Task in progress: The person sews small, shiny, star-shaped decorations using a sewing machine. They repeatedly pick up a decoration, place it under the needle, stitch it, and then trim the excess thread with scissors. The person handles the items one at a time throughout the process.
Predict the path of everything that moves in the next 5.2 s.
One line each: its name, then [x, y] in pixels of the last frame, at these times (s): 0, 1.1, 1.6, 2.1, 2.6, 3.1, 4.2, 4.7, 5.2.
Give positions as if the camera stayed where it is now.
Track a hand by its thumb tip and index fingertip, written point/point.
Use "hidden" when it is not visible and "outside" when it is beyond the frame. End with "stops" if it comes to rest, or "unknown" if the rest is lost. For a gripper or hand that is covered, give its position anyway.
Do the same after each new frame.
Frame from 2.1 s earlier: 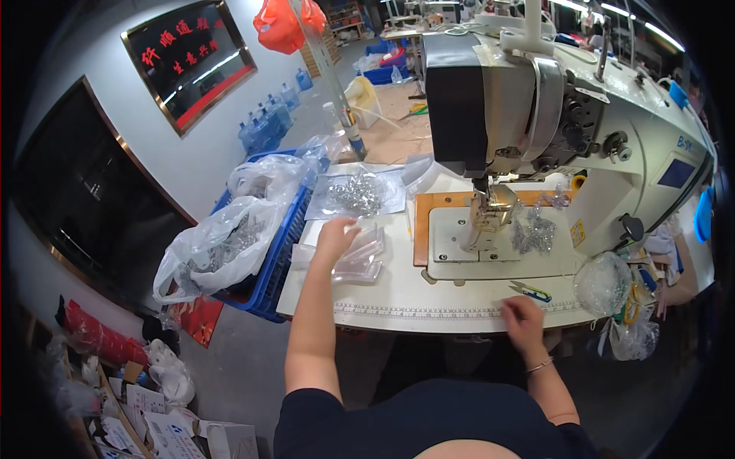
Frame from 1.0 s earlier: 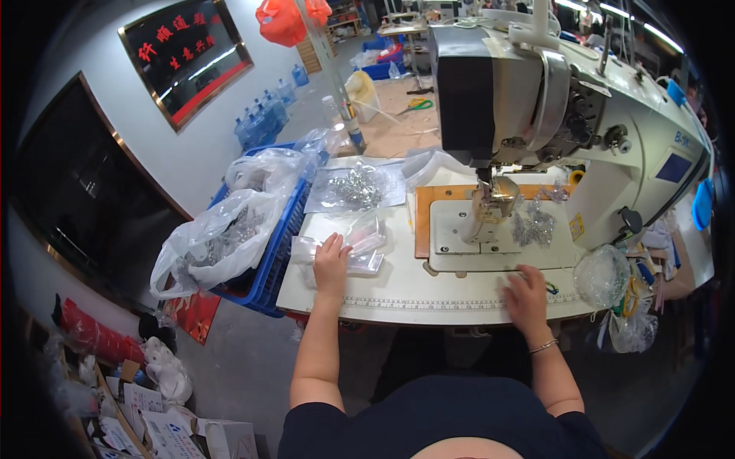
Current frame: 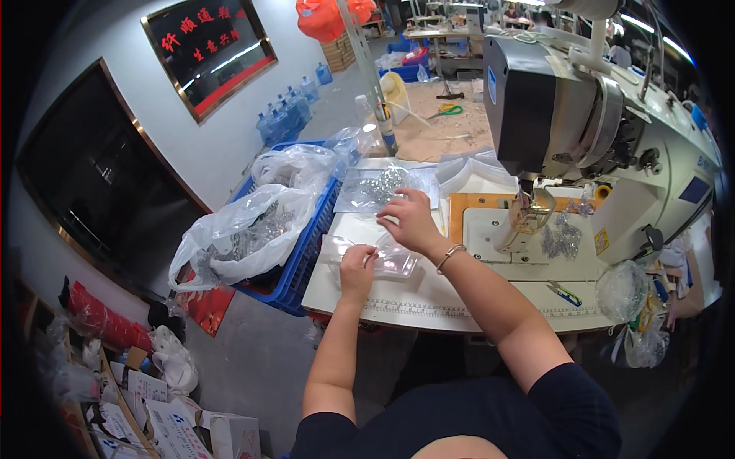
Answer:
silver rhinestone butterfly decoration: [559, 240] [559, 240] [560, 238] [499, 300] [501, 324] [500, 358] [513, 343] [513, 325] [490, 320]
clear plastic strap: [370, 255] [387, 332] [470, 288] [488, 299] [488, 313] [469, 332] [475, 328] [503, 316] [487, 311]
left hand: [375, 255]/[374, 250] [369, 303]/[377, 290] [463, 285]/[460, 271] [489, 303]/[492, 296] [488, 305]/[491, 294] [490, 337]/[495, 327] [484, 323]/[487, 312] [485, 328]/[489, 317] [478, 327]/[469, 325]
right hand: [383, 220]/[383, 217] [465, 270]/[465, 266] [576, 237]/[579, 230] [507, 318]/[507, 311] [512, 326]/[514, 319] [512, 356]/[515, 352] [519, 344]/[525, 328] [522, 333]/[521, 330] [503, 328]/[499, 316]

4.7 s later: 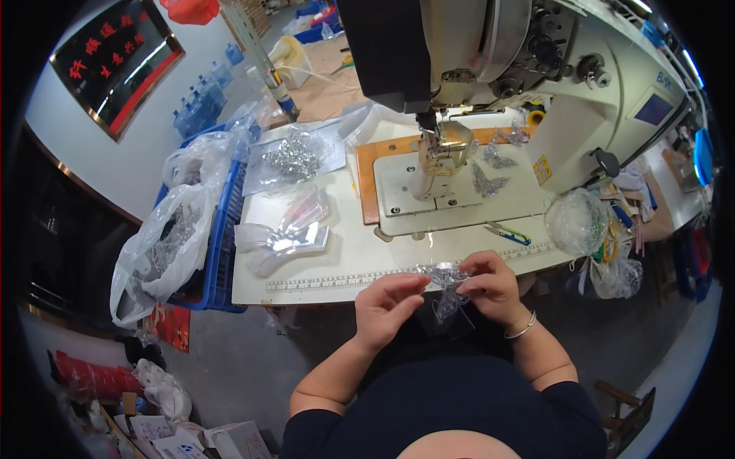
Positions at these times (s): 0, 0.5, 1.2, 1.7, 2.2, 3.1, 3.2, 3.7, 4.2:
silver rhinestone butterfly decoration: [447, 285] [421, 281] [432, 287] [428, 277] [424, 273] [423, 274] [423, 273] [434, 276] [442, 267]
clear plastic strap: [434, 275] [418, 270] [421, 281] [423, 275] [420, 273] [421, 274] [420, 273] [430, 276] [440, 268]
left hand: [416, 293]/[416, 281] [413, 289]/[402, 288] [401, 300]/[405, 289] [420, 291]/[417, 288] [418, 288]/[415, 288] [420, 286]/[415, 287] [421, 285]/[415, 285] [432, 287]/[428, 279] [427, 289]/[432, 273]
right hand: [463, 288]/[460, 288] [440, 286]/[433, 273] [443, 290]/[435, 270] [439, 287]/[436, 272] [434, 284]/[433, 271] [435, 286]/[434, 272] [436, 286]/[435, 271] [441, 285]/[439, 266] [447, 269]/[447, 245]

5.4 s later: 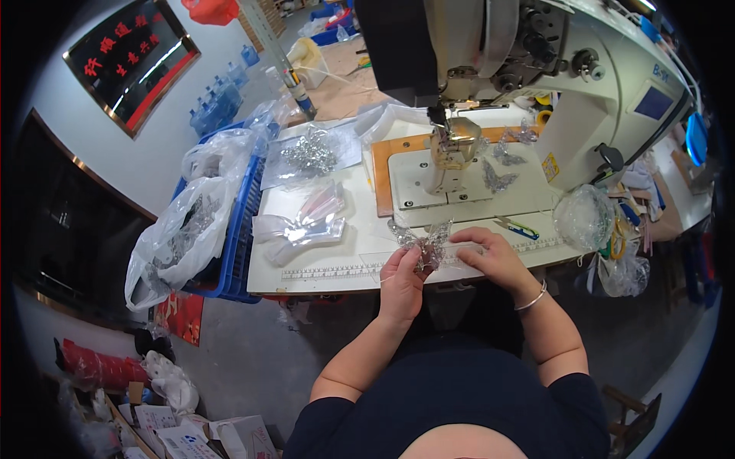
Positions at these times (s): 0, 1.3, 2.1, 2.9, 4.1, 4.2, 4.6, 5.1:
silver rhinestone butterfly decoration: [423, 244] [432, 267] [444, 278] [441, 267] [428, 271] [429, 271] [428, 269] [434, 267]
clear plastic strap: [434, 250] [429, 276] [444, 287] [441, 273] [433, 276] [433, 276] [440, 275] [442, 276]
left hand: [413, 250]/[419, 243] [415, 317]/[426, 262] [397, 253]/[449, 271] [428, 271]/[436, 271] [417, 271]/[429, 267] [417, 269]/[429, 264] [372, 248]/[420, 244] [419, 261]/[430, 255]
right hand: [457, 262]/[457, 232] [440, 269]/[437, 261] [467, 285]/[456, 289] [498, 235]/[498, 209] [443, 271]/[449, 257] [444, 271]/[450, 258] [448, 269]/[455, 258] [455, 280]/[451, 270]

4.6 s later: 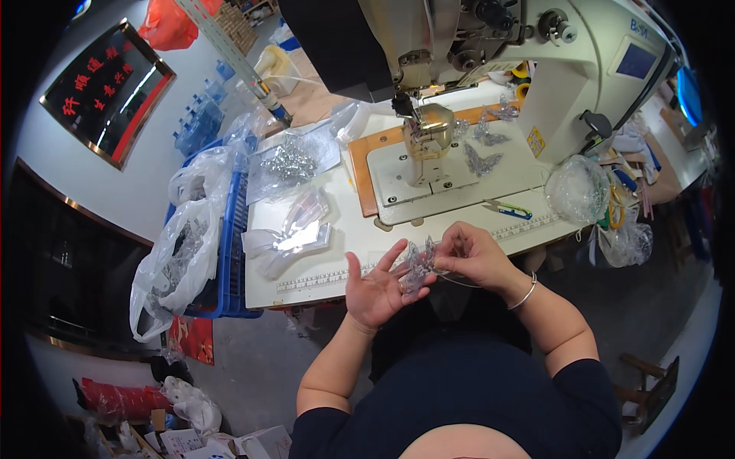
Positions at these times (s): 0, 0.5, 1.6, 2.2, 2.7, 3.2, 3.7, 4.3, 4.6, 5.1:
silver rhinestone butterfly decoration: [418, 265] [423, 263] [424, 271] [425, 273] [427, 275] [427, 275] [425, 258] [419, 252] [414, 247] [415, 245]
clear plastic strap: [431, 270] [433, 271] [431, 274] [433, 273] [435, 274] [434, 272] [433, 262] [433, 261] [431, 258] [423, 255]
left hand: [359, 251]/[407, 240] [408, 258]/[420, 250] [412, 265]/[422, 257] [415, 266]/[425, 261] [416, 267]/[426, 262] [404, 265]/[427, 260] [426, 271]/[420, 252] [414, 256]/[408, 245] [414, 250]/[405, 240] [413, 246]/[403, 235]
right hand: [438, 264]/[444, 251] [444, 275]/[440, 264] [441, 269]/[441, 254] [442, 267]/[444, 254] [443, 269]/[444, 256] [444, 269]/[443, 244] [440, 262]/[441, 241] [449, 256]/[440, 245] [443, 268]/[433, 246] [425, 266]/[428, 244]

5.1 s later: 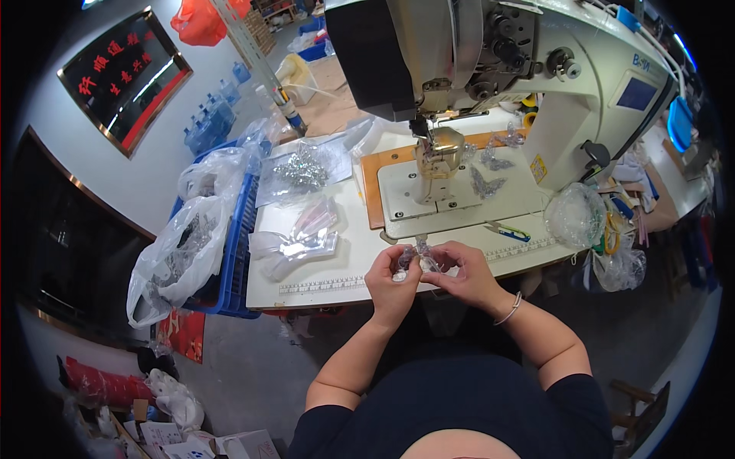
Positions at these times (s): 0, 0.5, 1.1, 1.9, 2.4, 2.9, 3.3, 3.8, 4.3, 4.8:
silver rhinestone butterfly decoration: [419, 258] [427, 252] [432, 185] [430, 156] [430, 158] [430, 157] [431, 159] [430, 158] [421, 189] [411, 245]
clear plastic strap: [426, 269] [431, 263] [435, 194] [433, 158] [433, 163] [433, 161] [433, 162] [434, 161] [443, 184] [416, 241]
left hand: [416, 259]/[408, 249] [428, 264]/[423, 246] [425, 178]/[423, 171] [420, 141]/[420, 131] [410, 145]/[410, 140] [413, 144]/[413, 140] [415, 144]/[415, 137] [412, 142]/[414, 135] [406, 199]/[401, 185] [405, 261]/[391, 250]
right hand: [427, 278]/[432, 258] [440, 257]/[444, 259] [448, 174]/[448, 178] [443, 135]/[457, 147] [443, 140]/[454, 153] [445, 139]/[462, 153] [445, 140]/[459, 154] [443, 140]/[449, 149] [484, 195]/[484, 180] [510, 233]/[506, 218]

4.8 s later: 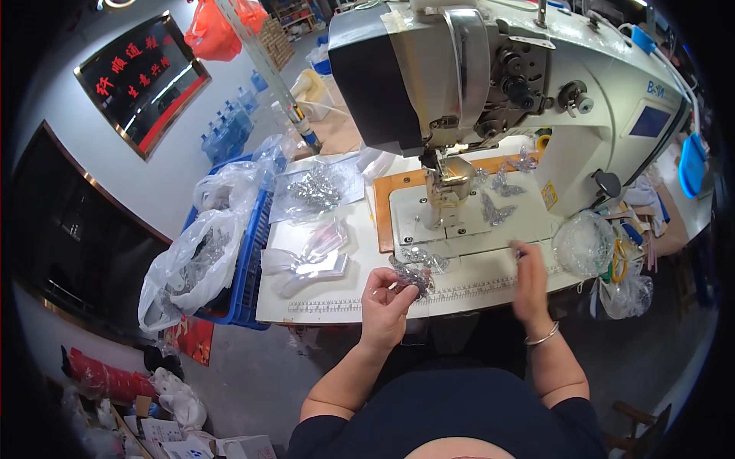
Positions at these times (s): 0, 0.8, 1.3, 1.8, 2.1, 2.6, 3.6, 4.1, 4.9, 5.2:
green and blue thread snips: [519, 254] [449, 282] [506, 305] [470, 302] [467, 299] [485, 286] [458, 312] [476, 327] [453, 275] [454, 270]
silver rhinestone butterfly decoration: [417, 273] [421, 283] [433, 291] [441, 295] [443, 297] [444, 300] [444, 274] [424, 276] [439, 285] [439, 291]
clear plastic strap: [421, 270] [425, 275] [426, 294] [436, 295] [440, 294] [443, 298] [444, 282] [422, 290] [436, 298] [437, 297]
left hand: [410, 288]/[397, 278] [419, 301]/[402, 288] [418, 312]/[419, 315] [423, 320]/[425, 322] [425, 321]/[427, 323] [423, 311]/[424, 308] [399, 296]/[446, 277] [427, 285]/[426, 260] [445, 296]/[445, 272] [420, 279]/[441, 264]
right hand: [515, 263]/[513, 247] [451, 291]/[456, 272] [500, 313]/[510, 291] [475, 309]/[477, 294] [473, 307]/[475, 294] [480, 300]/[489, 279] [464, 295]/[454, 289] [460, 310]/[471, 292] [448, 280]/[439, 266] [444, 277]/[443, 267]

